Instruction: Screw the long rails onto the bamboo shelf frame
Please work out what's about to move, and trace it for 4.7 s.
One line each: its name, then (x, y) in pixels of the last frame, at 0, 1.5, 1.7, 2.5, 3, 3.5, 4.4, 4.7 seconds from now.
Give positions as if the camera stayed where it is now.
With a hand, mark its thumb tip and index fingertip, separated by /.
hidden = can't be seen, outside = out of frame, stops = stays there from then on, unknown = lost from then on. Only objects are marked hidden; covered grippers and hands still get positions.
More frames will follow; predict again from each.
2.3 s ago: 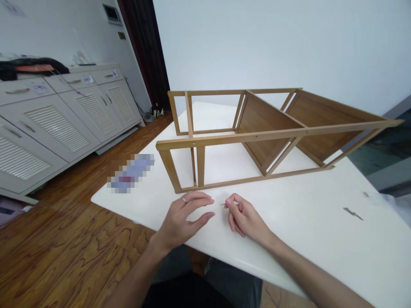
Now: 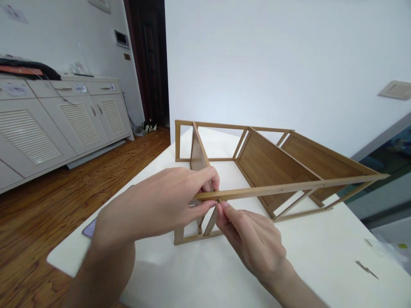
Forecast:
silver hex key: hidden (220, 206) (216, 207) (207, 216) (217, 202) (228, 203) (200, 209) (240, 197)
left hand: (212, 199)/(209, 197) (211, 199)/(218, 193) (213, 199)/(217, 196) (205, 223)/(201, 214) (210, 200)/(214, 202) (212, 202)/(220, 181) (196, 185)/(209, 179) (203, 193)/(222, 186)
right hand: (221, 212)/(217, 208) (222, 216)/(219, 217) (216, 218)/(214, 219) (217, 216)/(219, 214) (219, 206)/(214, 209) (219, 206)/(225, 203) (204, 211)/(208, 209) (230, 198)/(237, 180)

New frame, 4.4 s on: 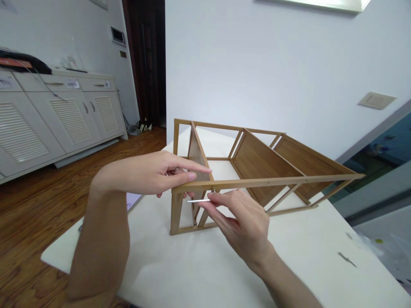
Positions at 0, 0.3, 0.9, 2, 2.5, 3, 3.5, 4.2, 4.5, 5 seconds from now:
bamboo shelf frame: (259, 169) (259, 170) (260, 173) (264, 175) (263, 175) (264, 176) (267, 180) (267, 177) stops
silver hex key: (199, 201) (236, 189) (221, 202) (211, 209) (212, 192) (224, 192) (227, 194) (228, 202) (220, 205) (221, 204)
left hand: (196, 180)/(207, 176) (202, 186)/(219, 182) (205, 186)/(216, 184) (211, 216)/(214, 190) (204, 212)/(217, 186) (210, 197)/(217, 195) (212, 197)/(218, 193) (211, 198)/(220, 185) (210, 198)/(220, 187) (209, 196)/(216, 183)
right hand: (203, 203)/(207, 201) (227, 191)/(234, 174) (220, 207)/(225, 215) (211, 213)/(217, 205) (217, 198)/(218, 202) (223, 199)/(220, 182) (224, 200)/(219, 183) (240, 205)/(236, 203) (223, 216)/(224, 219) (221, 217)/(222, 212)

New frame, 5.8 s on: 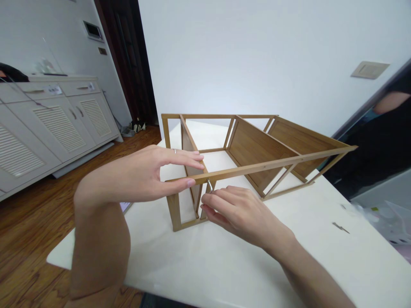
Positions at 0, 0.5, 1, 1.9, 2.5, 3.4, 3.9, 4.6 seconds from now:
bamboo shelf frame: (254, 158) (254, 159) (243, 156) (251, 159) stops
silver hex key: (209, 190) (201, 197) (192, 180) (215, 182) (216, 190) (207, 191) (193, 187) (222, 184)
right hand: (207, 204)/(208, 209) (193, 204)/(200, 204) (190, 185)/(188, 187) (224, 182)/(211, 174) (223, 196)/(229, 202) (213, 206)/(211, 217) (201, 189)/(199, 191) (232, 183)/(234, 184)

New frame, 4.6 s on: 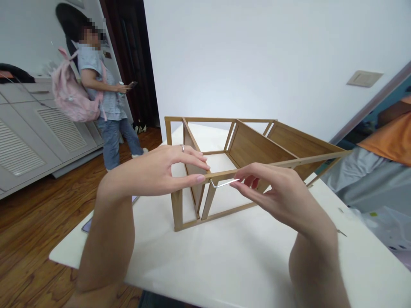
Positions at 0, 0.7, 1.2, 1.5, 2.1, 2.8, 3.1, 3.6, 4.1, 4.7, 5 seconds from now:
bamboo shelf frame: (252, 161) (260, 163) stops
silver hex key: (224, 184) (223, 183) (211, 188) (208, 190) (214, 171) (222, 179) (224, 184) (223, 182) (223, 183) stops
right hand: (234, 183)/(236, 184) (238, 181)/(232, 182) (228, 206)/(221, 214) (212, 207)/(210, 217) (216, 173)/(211, 167) (226, 178)/(228, 178) (238, 183)/(231, 183) (236, 178)/(234, 182) (236, 185)/(235, 187) (225, 184)/(237, 193) (226, 184)/(235, 196)

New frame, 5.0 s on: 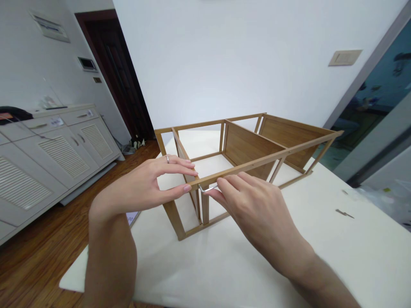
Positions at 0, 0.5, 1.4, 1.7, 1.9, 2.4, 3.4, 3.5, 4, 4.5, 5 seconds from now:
bamboo shelf frame: (246, 160) (248, 160) (250, 161) (249, 160) (251, 160) (249, 160) (251, 161) (252, 161) (263, 161) (272, 163) (272, 163)
silver hex key: (209, 189) (209, 188) (210, 190) (209, 190) (210, 189) (209, 189) (208, 190) (208, 189) (207, 190) (190, 209) hidden
left hand: (189, 190)/(199, 177) (190, 190)/(198, 177) (188, 191)/(199, 178) (189, 189)/(199, 177) (189, 188)/(200, 178) (188, 188)/(198, 178) (188, 189)/(198, 177) (189, 188)/(198, 177) (182, 188)/(185, 176) (174, 203)/(183, 204) (193, 190)/(180, 177)
right hand: (213, 187)/(223, 198) (217, 186)/(225, 190) (218, 189)/(228, 194) (218, 189)/(228, 198) (219, 190)/(228, 199) (218, 189)/(226, 196) (219, 188)/(226, 194) (220, 188)/(225, 195) (215, 191)/(217, 194) (200, 210)/(203, 215) (255, 160)/(246, 165)

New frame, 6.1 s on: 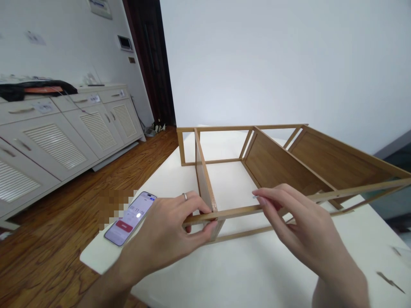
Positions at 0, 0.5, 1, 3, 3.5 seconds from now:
bamboo shelf frame: (270, 178) (263, 168) (292, 192) (289, 187) (366, 112)
silver hex key: (256, 197) (334, 223) outside hidden hidden
left hand: (210, 219)/(207, 218) (212, 217)/(207, 221) (222, 277)/(226, 281) (344, 170)/(318, 164) unknown

